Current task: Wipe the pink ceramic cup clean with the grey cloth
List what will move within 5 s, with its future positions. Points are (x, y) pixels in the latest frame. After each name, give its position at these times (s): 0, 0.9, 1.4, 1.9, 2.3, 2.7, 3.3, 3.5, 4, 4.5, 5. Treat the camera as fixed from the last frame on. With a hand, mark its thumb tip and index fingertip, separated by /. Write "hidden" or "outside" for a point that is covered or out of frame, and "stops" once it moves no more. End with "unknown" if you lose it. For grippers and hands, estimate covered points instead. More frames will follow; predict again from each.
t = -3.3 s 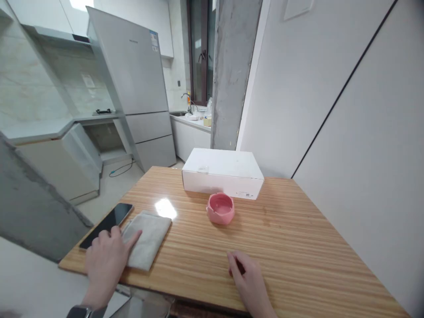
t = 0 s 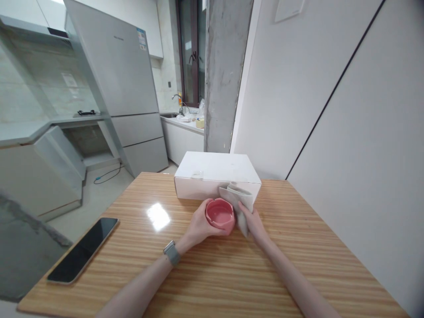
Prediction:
pink ceramic cup: (220, 216) (226, 229) (219, 237) (210, 242) (217, 234) (216, 225) (215, 248) (215, 244) (216, 227) (216, 237) (214, 236)
grey cloth: (239, 206) (239, 209) (228, 222) (225, 236) (227, 226) (228, 223) (228, 239) (226, 232) (226, 222) (228, 232) (227, 231)
left hand: (227, 232)/(215, 200) (213, 212)/(226, 217) (211, 211)/(219, 215) (211, 215)/(214, 218) (215, 218)/(220, 213) (216, 221)/(213, 209) (215, 218)/(220, 227) (216, 218)/(218, 225) (213, 216)/(211, 218) (212, 212)/(220, 223) (214, 217)/(212, 227)
right hand: (237, 201)/(235, 198) (243, 206)/(234, 204) (236, 227)/(222, 219) (227, 248)/(214, 233) (229, 237)/(223, 238) (223, 239)/(224, 244) (233, 259)/(236, 260) (227, 249)/(233, 253) (222, 236)/(224, 240) (229, 251)/(234, 253) (222, 248)/(228, 253)

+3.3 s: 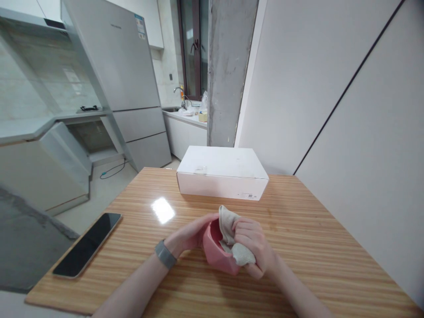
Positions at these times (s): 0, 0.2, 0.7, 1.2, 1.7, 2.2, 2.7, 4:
pink ceramic cup: (221, 246) (221, 242) (221, 225) (221, 236) (219, 234) (223, 223) (218, 246) (221, 239)
grey cloth: (234, 237) (232, 230) (231, 219) (234, 230) (233, 228) (238, 221) (232, 237) (235, 231)
left hand: (220, 215)/(225, 225) (221, 215)/(223, 222) (218, 213)/(216, 215) (217, 209)/(225, 220) (219, 214)/(217, 224) (216, 210)/(221, 220) (219, 217)/(220, 227) (221, 214)/(229, 216)
right hand: (241, 260)/(243, 261) (233, 249)/(239, 253) (228, 234)/(230, 238) (235, 251)/(241, 253) (228, 247)/(234, 251) (229, 241)/(234, 245) (230, 263)/(235, 262) (237, 253)/(235, 254)

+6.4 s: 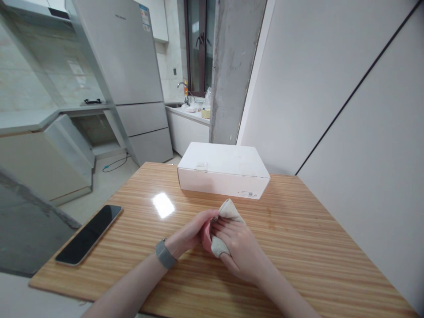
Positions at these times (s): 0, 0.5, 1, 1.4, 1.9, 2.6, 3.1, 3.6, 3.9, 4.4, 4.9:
pink ceramic cup: (211, 236) (213, 236) (213, 225) (217, 236) (218, 216) (218, 229) (217, 216) (215, 232) (219, 228) (217, 221) (219, 223)
grey cloth: (227, 227) (227, 225) (229, 217) (229, 223) (234, 211) (230, 217) (233, 211) (230, 223) (232, 216) stops
left hand: (220, 212)/(224, 220) (221, 212)/(223, 223) (217, 205)/(227, 205) (219, 209)/(226, 214) (221, 213)/(226, 202) (220, 213)/(222, 221) (219, 211)/(224, 202) (215, 208)/(223, 215) (219, 209)/(226, 213) (216, 207)/(226, 204) (219, 214)/(227, 209)
right hand: (218, 251)/(206, 234) (220, 247)/(210, 231) (222, 240)/(214, 227) (226, 246)/(215, 237) (227, 229)/(218, 214) (226, 236)/(220, 234) (224, 228)/(219, 222) (225, 241)/(222, 242) (229, 230)/(223, 234) (222, 241)/(219, 234) (230, 238)/(223, 234)

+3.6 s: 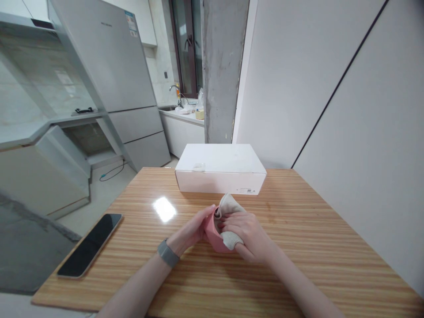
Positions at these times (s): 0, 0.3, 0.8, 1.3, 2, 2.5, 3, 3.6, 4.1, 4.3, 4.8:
pink ceramic cup: (217, 231) (220, 226) (217, 219) (220, 222) (217, 231) (217, 226) (219, 214) (226, 224) (228, 227) (229, 221) (235, 225)
grey cloth: (230, 220) (231, 213) (232, 214) (234, 213) (232, 221) (232, 218) (241, 220) (251, 222) (249, 221) (248, 220) (254, 217)
left hand: (215, 207)/(223, 213) (219, 208)/(226, 211) (216, 205)/(225, 202) (219, 212)/(227, 207) (213, 208)/(223, 211) (218, 212)/(226, 211) (208, 202)/(215, 205) (214, 209)/(224, 213) (216, 210)/(226, 209) (217, 209)/(226, 206) (224, 221)/(230, 218)
right hand: (226, 238)/(224, 240) (229, 227)/(225, 232) (224, 238)/(221, 232) (231, 235)/(225, 232) (230, 247)/(221, 237) (229, 238)/(221, 234) unknown

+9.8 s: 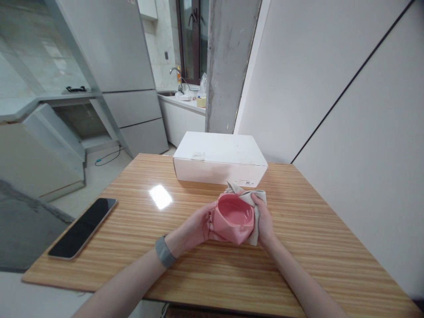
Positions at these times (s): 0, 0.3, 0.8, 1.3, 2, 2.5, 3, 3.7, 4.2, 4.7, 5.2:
pink ceramic cup: (233, 218) (233, 219) (234, 219) (234, 220) (232, 225) (228, 210) (234, 217) (232, 225) (231, 214) (233, 224) (230, 214)
left hand: (217, 204)/(229, 211) (217, 204)/(229, 211) (217, 205)/(228, 211) (216, 205)/(228, 212) (217, 202)/(232, 206) (217, 202)/(227, 202) (218, 206)/(228, 211) (217, 205)/(230, 208) (222, 210)/(229, 209) (216, 204)/(229, 208) (218, 204)/(226, 207)

